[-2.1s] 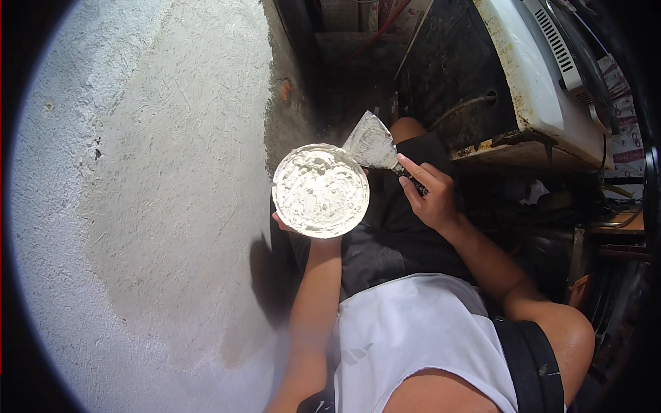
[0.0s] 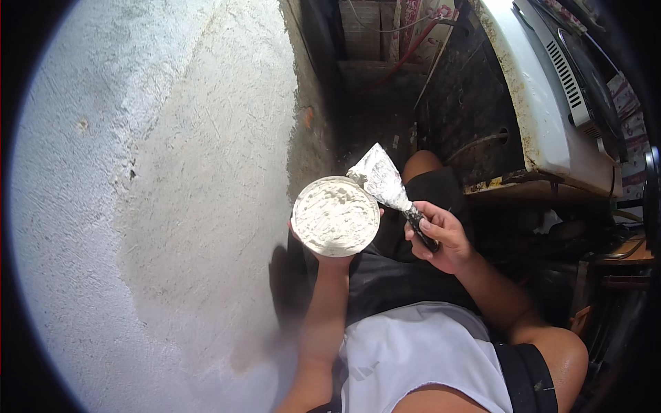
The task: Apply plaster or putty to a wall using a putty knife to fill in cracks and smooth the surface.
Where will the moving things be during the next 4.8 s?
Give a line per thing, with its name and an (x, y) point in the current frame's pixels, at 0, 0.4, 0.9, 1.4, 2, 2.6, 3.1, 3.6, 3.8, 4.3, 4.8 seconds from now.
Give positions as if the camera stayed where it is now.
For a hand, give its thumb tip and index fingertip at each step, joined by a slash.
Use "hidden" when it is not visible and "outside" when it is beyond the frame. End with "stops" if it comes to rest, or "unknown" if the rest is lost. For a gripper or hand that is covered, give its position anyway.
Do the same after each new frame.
round tub of white putty: (336, 217) (315, 256) (320, 269) (312, 272) (312, 271) (312, 270) (313, 269) stops
putty knife with black handle: (390, 190) (391, 191) (319, 169) (301, 173) (306, 168) (308, 167) (304, 173) (297, 165) (304, 165) (320, 145) (323, 145)
left hand: (286, 223)/(323, 187) (283, 255)/(314, 226) (293, 256)/(324, 232) (286, 261)/(316, 239) unknown
right hand: (420, 222)/(404, 211) (402, 229)/(401, 216) (345, 167)/(334, 158) (317, 160)/(306, 155) (325, 160)/(318, 153) (327, 161)/(321, 155) (325, 170)/(320, 162) (316, 165)/(312, 158) (326, 164)/(322, 157) (334, 158)/(332, 148) (332, 164)/(334, 161)

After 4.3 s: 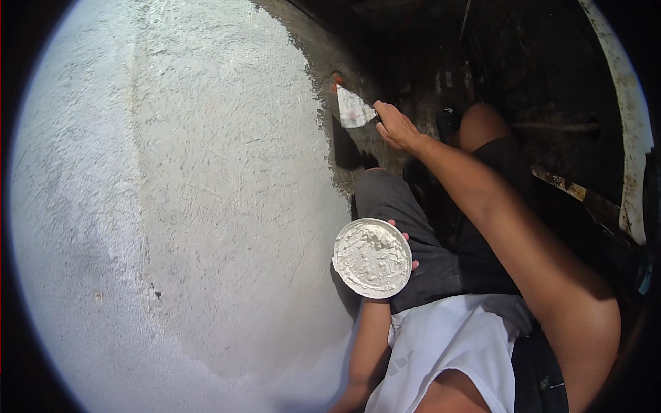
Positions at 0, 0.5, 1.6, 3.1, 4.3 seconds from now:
putty knife with black handle: (360, 110) (363, 110) (359, 108) (335, 149) (333, 148)
right hand: (380, 123)/(375, 111) (379, 131)/(381, 125) (377, 124)/(378, 114) (357, 139)/(355, 135) (354, 134)/(351, 129)

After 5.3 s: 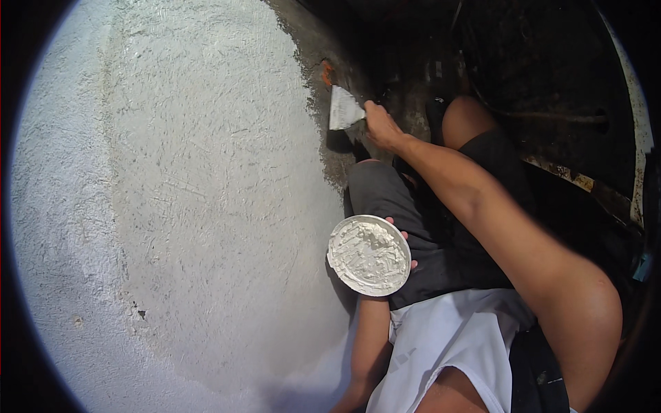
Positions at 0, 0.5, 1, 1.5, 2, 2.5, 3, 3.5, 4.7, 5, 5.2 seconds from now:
putty knife with black handle: (351, 110) (340, 109) (346, 73) (324, 120) (344, 109) (341, 106) (334, 126) (283, 141) (343, 85) (319, 111) (354, 114)
right hand: (369, 122)/(365, 113) (372, 117)/(370, 105) (365, 96)/(369, 88) (347, 125)/(348, 119) (368, 114)/(367, 113) (363, 119)/(360, 113) (362, 119)/(359, 118) (322, 119)/(318, 116) (362, 106)/(360, 96) (348, 107)/(344, 104) (382, 117)/(381, 114)

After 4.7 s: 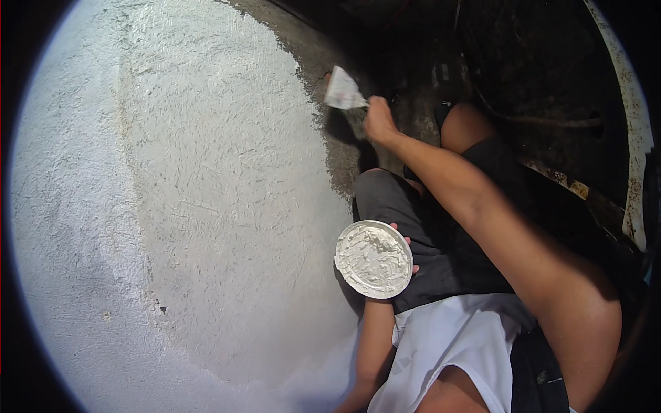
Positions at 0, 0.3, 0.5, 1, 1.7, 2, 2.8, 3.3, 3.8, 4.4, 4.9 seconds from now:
round tub of white putty: (374, 259) (374, 259) (373, 258) (376, 252) (387, 224) (386, 228) (388, 226) (392, 222) (391, 230) (379, 249) (375, 248)
putty knife with black handle: (349, 95) (326, 122) (361, 123) (359, 99) (449, 166) (429, 204) (429, 207) (431, 219) (421, 194) (344, 108) (355, 117)
right hand: (368, 115)/(366, 105) (354, 117)/(351, 114) (389, 125)/(388, 121) (393, 123)/(391, 121) (477, 205)/(472, 193) (457, 220)/(466, 206) (458, 221)/(467, 211) (459, 228)/(464, 218) (448, 227)/(445, 218) (368, 109)/(361, 94) (379, 120)/(371, 107)

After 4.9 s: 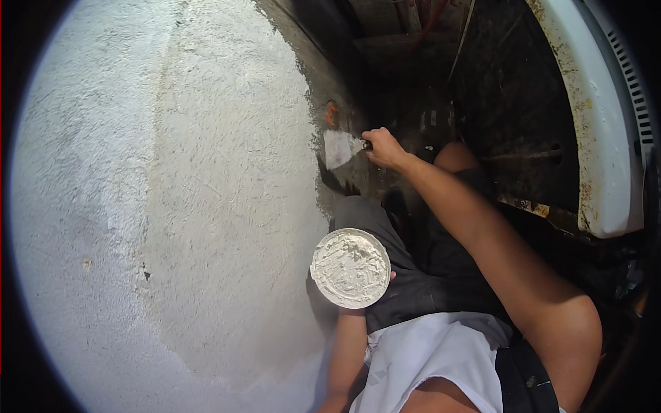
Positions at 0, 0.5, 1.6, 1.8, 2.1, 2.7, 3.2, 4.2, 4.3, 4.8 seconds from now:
putty knife with black handle: (347, 147) (334, 169) (339, 148) (331, 155) (338, 159) (340, 150) (334, 146) (352, 125) (354, 128) (353, 121)
right hand: (368, 152)/(363, 139) (351, 173)/(347, 166) (352, 154)/(351, 149) (348, 159)/(347, 154) (360, 162)/(359, 156) (363, 158)/(364, 149) (358, 159)/(355, 149) (369, 149)/(367, 148) (374, 147)/(370, 151) (364, 144)/(365, 144)

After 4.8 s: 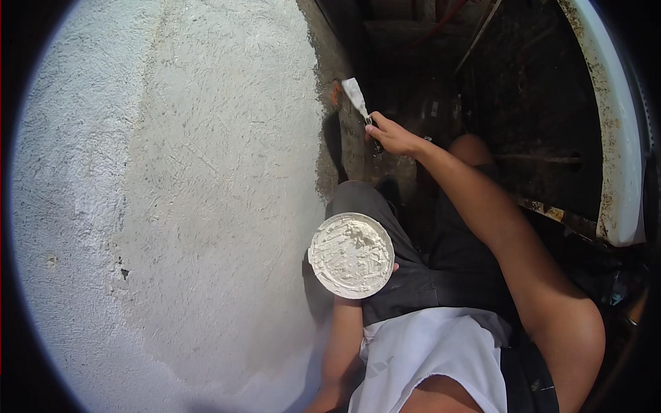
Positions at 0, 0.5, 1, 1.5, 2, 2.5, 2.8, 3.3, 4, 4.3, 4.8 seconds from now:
putty knife with black handle: (358, 102) (330, 130) (338, 144) (339, 142) (336, 138) (361, 109) (363, 111) (332, 142) (328, 130) (327, 131) (327, 138)
right hand: (368, 127)/(368, 127) (354, 136)/(347, 127) (358, 148)/(353, 143) (360, 148)/(357, 144) (359, 149)/(353, 143) (364, 137)/(364, 143) (361, 138)/(362, 146) (349, 141)/(347, 127) (346, 118)/(347, 97) (346, 121)/(346, 105) (350, 135)/(348, 119)

